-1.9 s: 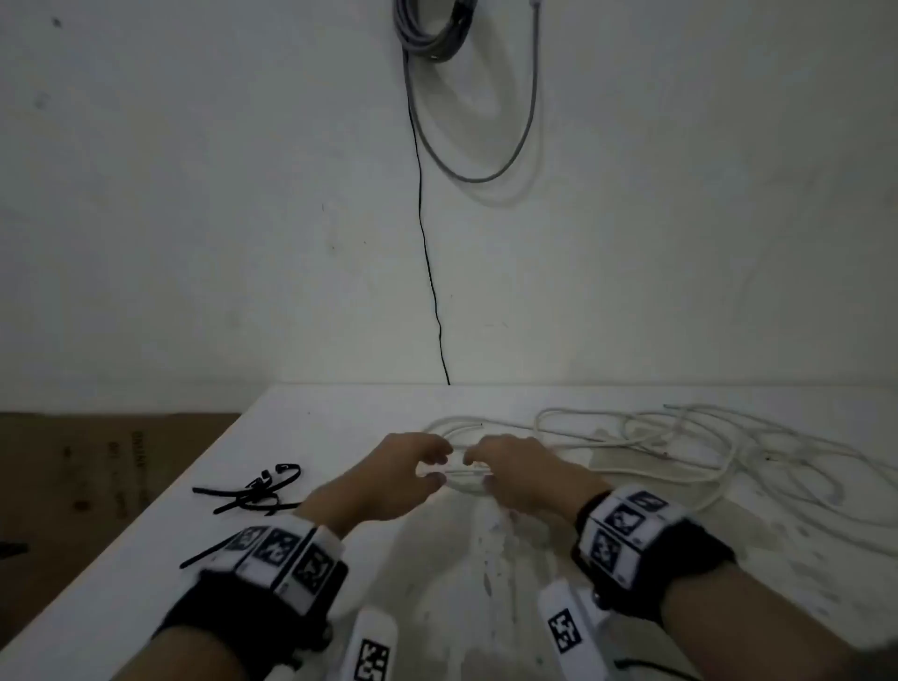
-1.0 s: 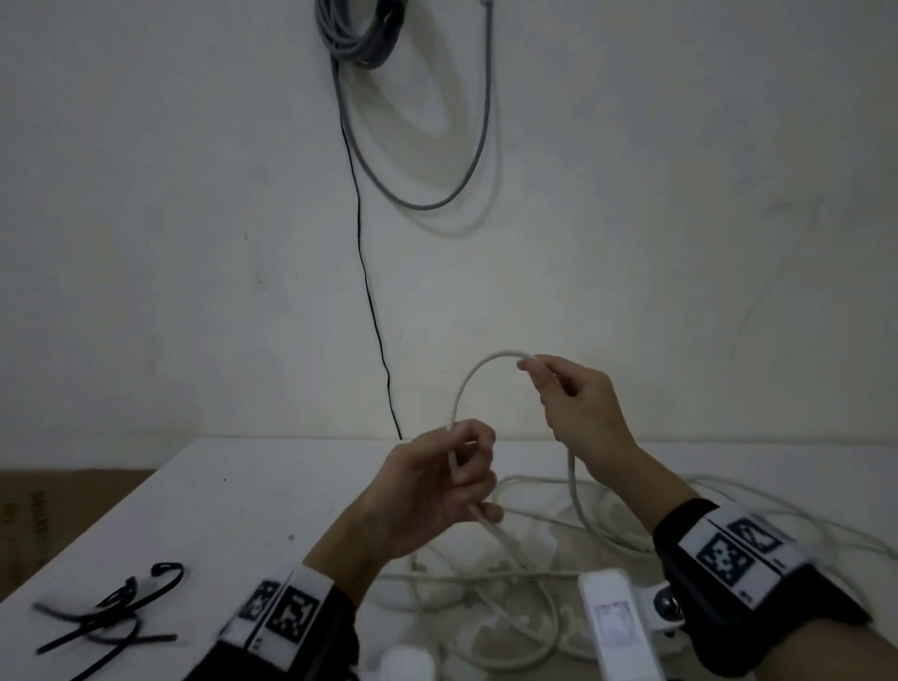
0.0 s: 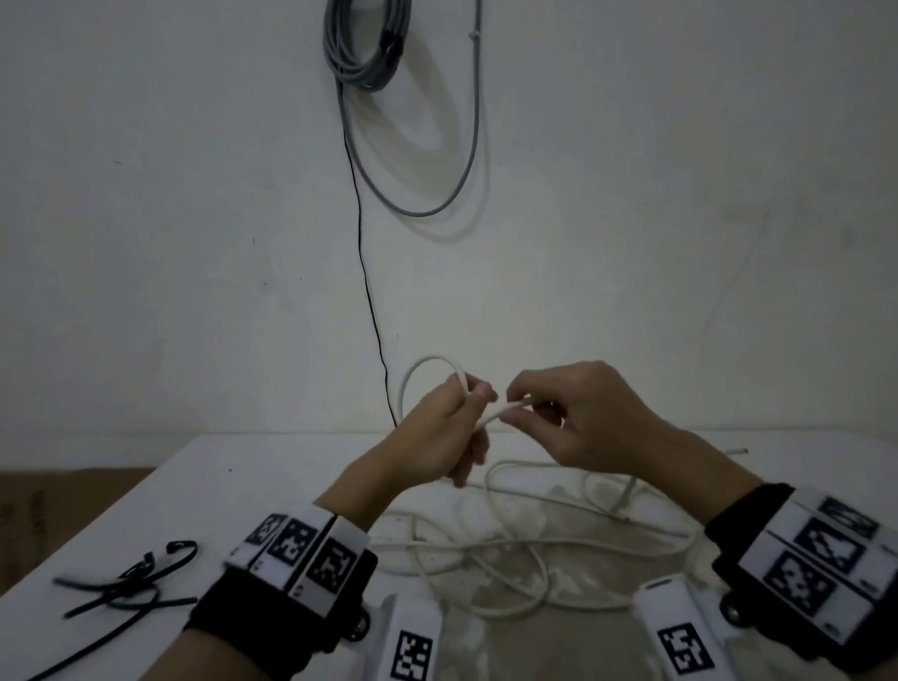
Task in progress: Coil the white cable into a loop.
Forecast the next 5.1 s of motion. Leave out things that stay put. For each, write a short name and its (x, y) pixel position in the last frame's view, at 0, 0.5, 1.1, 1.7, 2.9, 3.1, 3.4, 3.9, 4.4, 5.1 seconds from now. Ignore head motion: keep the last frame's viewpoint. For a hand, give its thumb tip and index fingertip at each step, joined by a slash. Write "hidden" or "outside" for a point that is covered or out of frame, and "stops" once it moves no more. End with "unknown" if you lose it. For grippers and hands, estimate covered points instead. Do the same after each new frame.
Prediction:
short white cable: (442, 361) (443, 431) (437, 426) (344, 362) (441, 469) (409, 456) (363, 406) (376, 417) (395, 403) (411, 466)
left hand: (489, 378)/(494, 406) (432, 371)/(416, 411) (376, 368)/(373, 408) (276, 325)/(301, 358) (439, 444)/(400, 501) (393, 404)/(356, 450) (297, 356)/(288, 404) (335, 341)/(361, 338) (417, 385)/(429, 422) (419, 390)/(417, 430)
right hand: (502, 410)/(517, 413) (475, 374)/(457, 419) (483, 365)/(484, 414) (482, 477)/(468, 481) (479, 428)/(484, 428) (500, 413)/(501, 410) (487, 459)/(478, 421) (426, 509)/(418, 494) (421, 481)/(408, 513) (419, 467)/(418, 512)

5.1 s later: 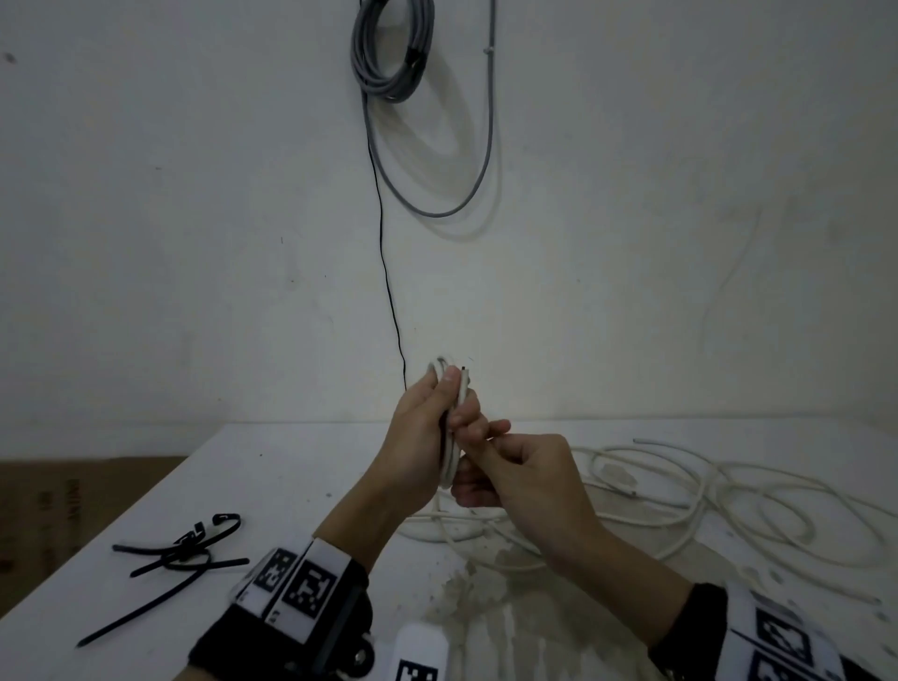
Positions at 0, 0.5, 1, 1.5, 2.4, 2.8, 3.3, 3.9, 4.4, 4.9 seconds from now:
short white cable: (450, 428) (475, 421) (480, 427) (481, 432) (498, 474) (500, 474) (509, 428) (498, 453) (493, 479) (402, 516)
right hand: (459, 427)/(456, 469) (527, 352)/(506, 353) (531, 380)/(503, 369) (531, 385)/(507, 373) (485, 398)/(488, 409) (491, 368)/(491, 433) (558, 341)/(539, 403) (530, 381)/(528, 433) (500, 387)/(519, 457) (405, 417)/(422, 483)

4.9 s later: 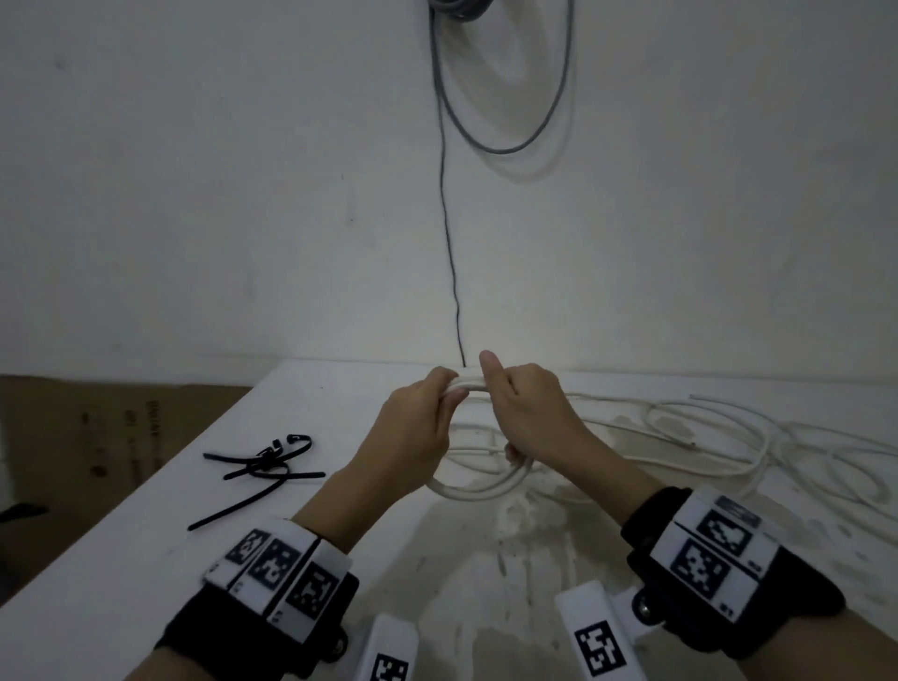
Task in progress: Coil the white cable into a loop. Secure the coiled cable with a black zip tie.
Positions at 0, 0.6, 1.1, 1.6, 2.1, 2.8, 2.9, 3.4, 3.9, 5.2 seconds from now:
short white cable: (477, 440) (233, 540) (263, 521) (370, 470) (461, 438) (481, 428) (482, 431) (537, 429) (552, 432) (557, 416)
black zip tie: (278, 475) (282, 476) (300, 418) (407, 387) (507, 377) (505, 390) (506, 390) (547, 369) (566, 339) (570, 369)
left hand: (463, 383)/(461, 392) (245, 473)/(240, 496) (279, 462)/(262, 485) (383, 410)/(365, 422) (451, 377)/(438, 403) (468, 372)/(456, 391) (470, 375)/(457, 395) (521, 364)/(522, 394) (540, 364)/(535, 397) (543, 359)/(547, 358)
right hand: (482, 347)/(497, 411) (318, 472)/(320, 475) (360, 414)/(355, 430) (456, 382)/(458, 393) (561, 357)/(550, 358) (541, 395)/(547, 406) (541, 400)/(542, 403) (552, 343)/(550, 336) (533, 373)/(530, 344) (565, 355)/(577, 376)

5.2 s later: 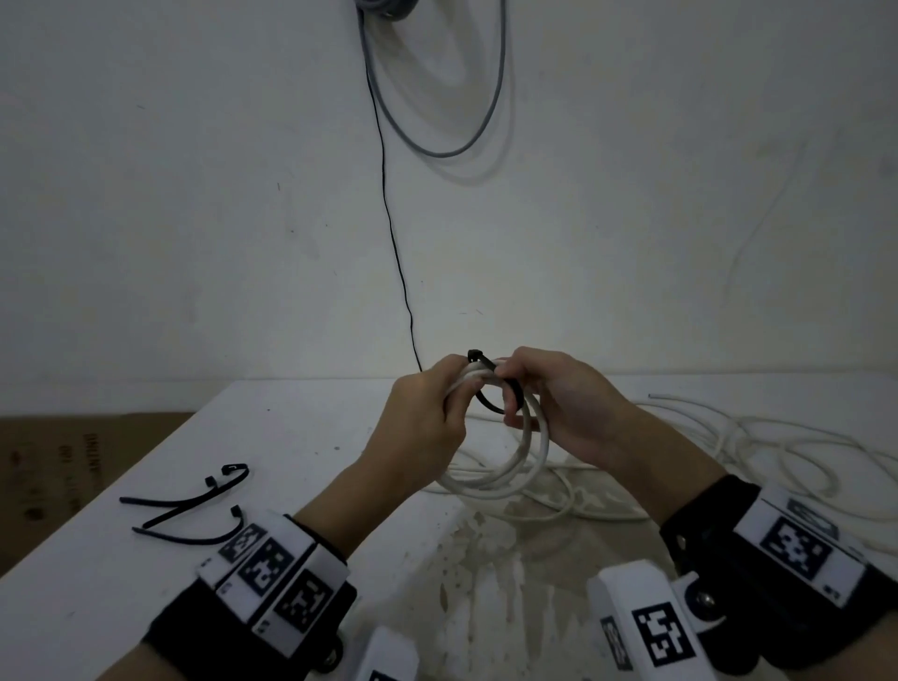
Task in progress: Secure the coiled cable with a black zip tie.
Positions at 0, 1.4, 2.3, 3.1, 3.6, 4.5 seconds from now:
short white cable: (491, 435) (470, 430) (487, 461) (496, 466) (494, 463) (482, 431)
black zip tie: (494, 386) (459, 374) (473, 397) (505, 403) (509, 379) (503, 352)
left hand: (476, 373)/(482, 372) (444, 372)/(459, 378) (459, 397)/(479, 417) (490, 397)/(515, 408) (491, 392)/(516, 401) (490, 357)/(514, 366)
right hand: (497, 369)/(505, 392) (489, 386)/(473, 359) (490, 405)/(474, 390) (500, 370)/(498, 372) (527, 330)/(526, 338) (506, 315)/(482, 364)

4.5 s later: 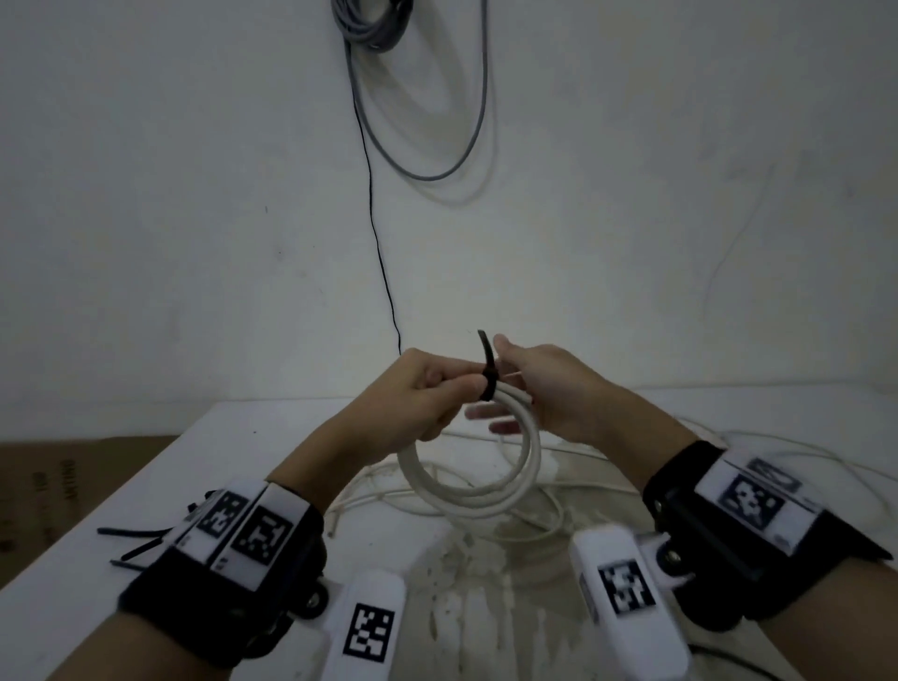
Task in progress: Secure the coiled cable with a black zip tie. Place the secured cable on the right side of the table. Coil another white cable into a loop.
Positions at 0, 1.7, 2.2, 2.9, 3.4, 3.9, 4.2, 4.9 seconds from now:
short white cable: (470, 452) hidden hidden (802, 395) stops
black zip tie: (490, 374) hidden hidden (756, 373) stops
long white cable: hidden hidden hidden hidden hidden (483, 385) (478, 333) (441, 301)

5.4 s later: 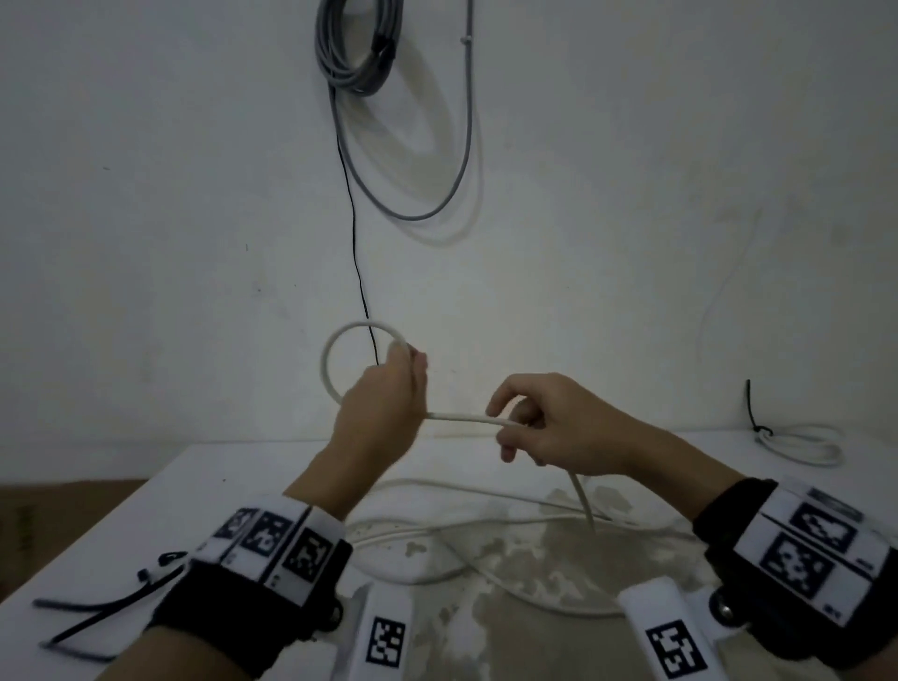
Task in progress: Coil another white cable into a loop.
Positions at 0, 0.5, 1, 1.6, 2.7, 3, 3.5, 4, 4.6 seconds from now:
long white cable: (386, 372) (471, 411) (503, 408) (497, 442) (377, 350) (363, 367) (367, 371) (455, 427) (445, 411)
left hand: (423, 350)/(417, 361) (477, 370)/(476, 449) (434, 345)/(467, 390) (463, 355)/(458, 415) (290, 311)/(304, 334) (404, 335)/(403, 354) (436, 384)/(421, 391) (423, 357)/(416, 406) (402, 358)/(400, 387)
right hand: (496, 429)/(491, 428) (509, 390)/(478, 367) (530, 363)/(525, 387) (503, 380)/(487, 401) (539, 444)/(532, 463) (478, 469)/(472, 471) (521, 423)/(519, 429) (542, 375)/(533, 357) (498, 386)/(481, 401)

